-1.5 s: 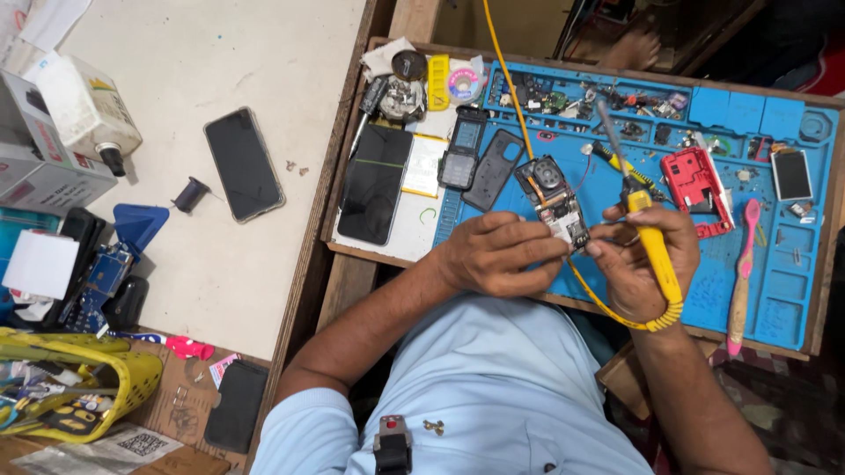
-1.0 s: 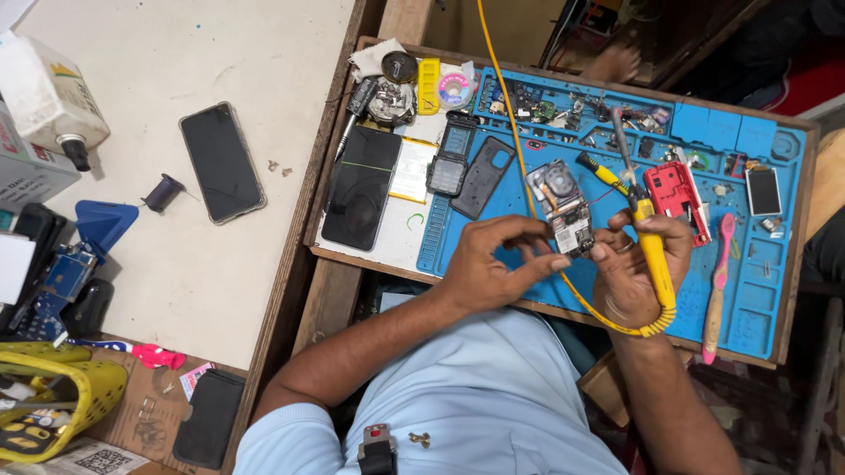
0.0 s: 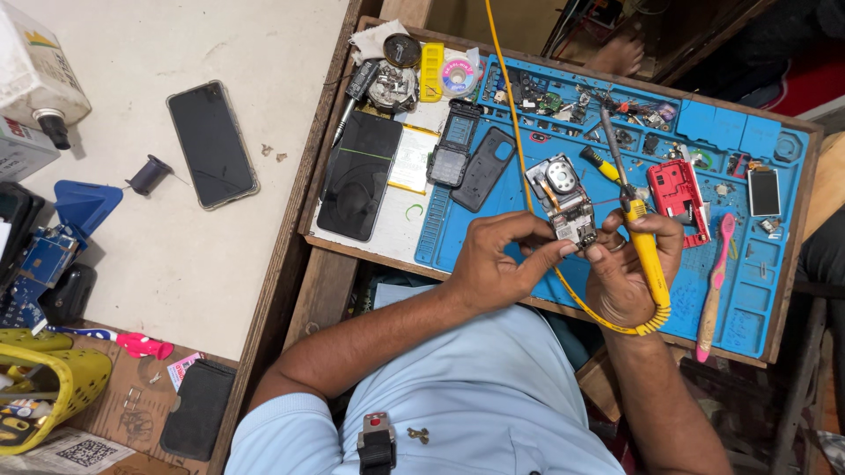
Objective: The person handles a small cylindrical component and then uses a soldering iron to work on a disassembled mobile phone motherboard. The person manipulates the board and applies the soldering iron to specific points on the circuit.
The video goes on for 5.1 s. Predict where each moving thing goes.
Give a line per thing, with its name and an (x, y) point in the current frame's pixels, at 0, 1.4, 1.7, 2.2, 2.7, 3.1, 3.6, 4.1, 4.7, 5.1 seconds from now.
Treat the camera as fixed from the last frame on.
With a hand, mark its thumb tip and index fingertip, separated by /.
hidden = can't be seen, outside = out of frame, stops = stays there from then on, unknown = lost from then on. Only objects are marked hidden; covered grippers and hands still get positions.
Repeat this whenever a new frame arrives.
disassembled phone motherboard: (564, 202) (558, 202) (556, 203) (558, 208) (552, 206) (556, 210) (556, 214) (551, 208) (496, 189) (485, 186)
yellow soldering iron: (639, 222) (638, 223) (638, 223) (635, 221) (649, 220) (645, 222) (644, 221) (645, 232) (628, 252) (626, 250)
left hand: (568, 250)/(558, 243) (568, 241)/(553, 247) (568, 243)/(553, 248) (566, 232)/(557, 238) (562, 230)/(553, 239) (561, 226)/(556, 237) (560, 227)/(553, 238) (554, 233)/(546, 236) (506, 224)/(499, 220) (497, 222)/(492, 213)
right hand: (592, 253)/(639, 228) (590, 250)/(634, 233) (586, 252)/(634, 235) (588, 252)/(632, 232) (590, 244)/(641, 227) (592, 240)/(638, 230) (592, 239)/(635, 228) (599, 248)/(633, 236) (622, 267)/(647, 245) (625, 259)/(641, 242)

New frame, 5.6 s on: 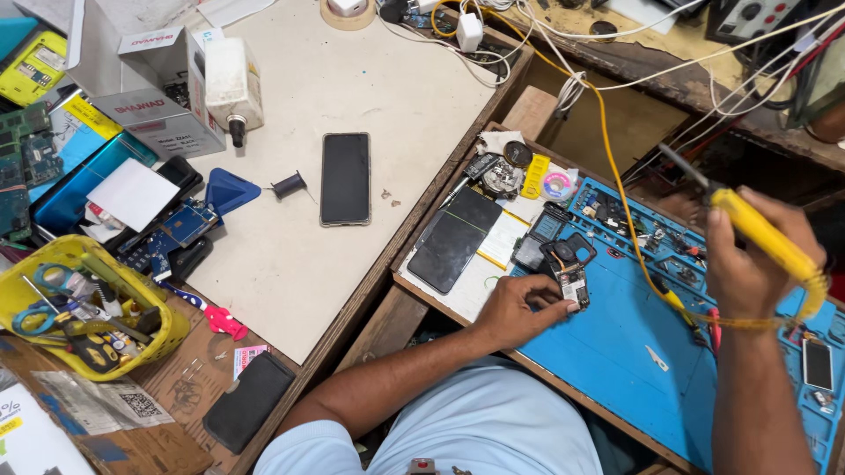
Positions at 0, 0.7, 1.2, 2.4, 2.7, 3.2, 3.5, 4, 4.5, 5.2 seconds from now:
disassembled phone motherboard: (568, 274) (561, 274) (587, 284) (587, 308) (585, 304) (556, 251) (554, 246) (556, 244) (559, 242) (544, 253)
yellow soldering iron: (743, 216) (732, 42) hidden hidden (779, 282) (746, 312) (699, 349) (660, 366) (714, 362) (695, 373)
left hand: (571, 309)/(565, 303) (561, 303)/(555, 298) (576, 324)/(568, 315) (580, 345)/(574, 335) (583, 342)/(568, 333) (566, 286)/(562, 283) (564, 272)/(557, 272) (568, 272)/(565, 270) (569, 271)/(569, 268) (561, 275)/(565, 268)
right hand: (722, 208)/(744, 200) (709, 41)/(719, 36) (787, 164)/(773, 161) unknown

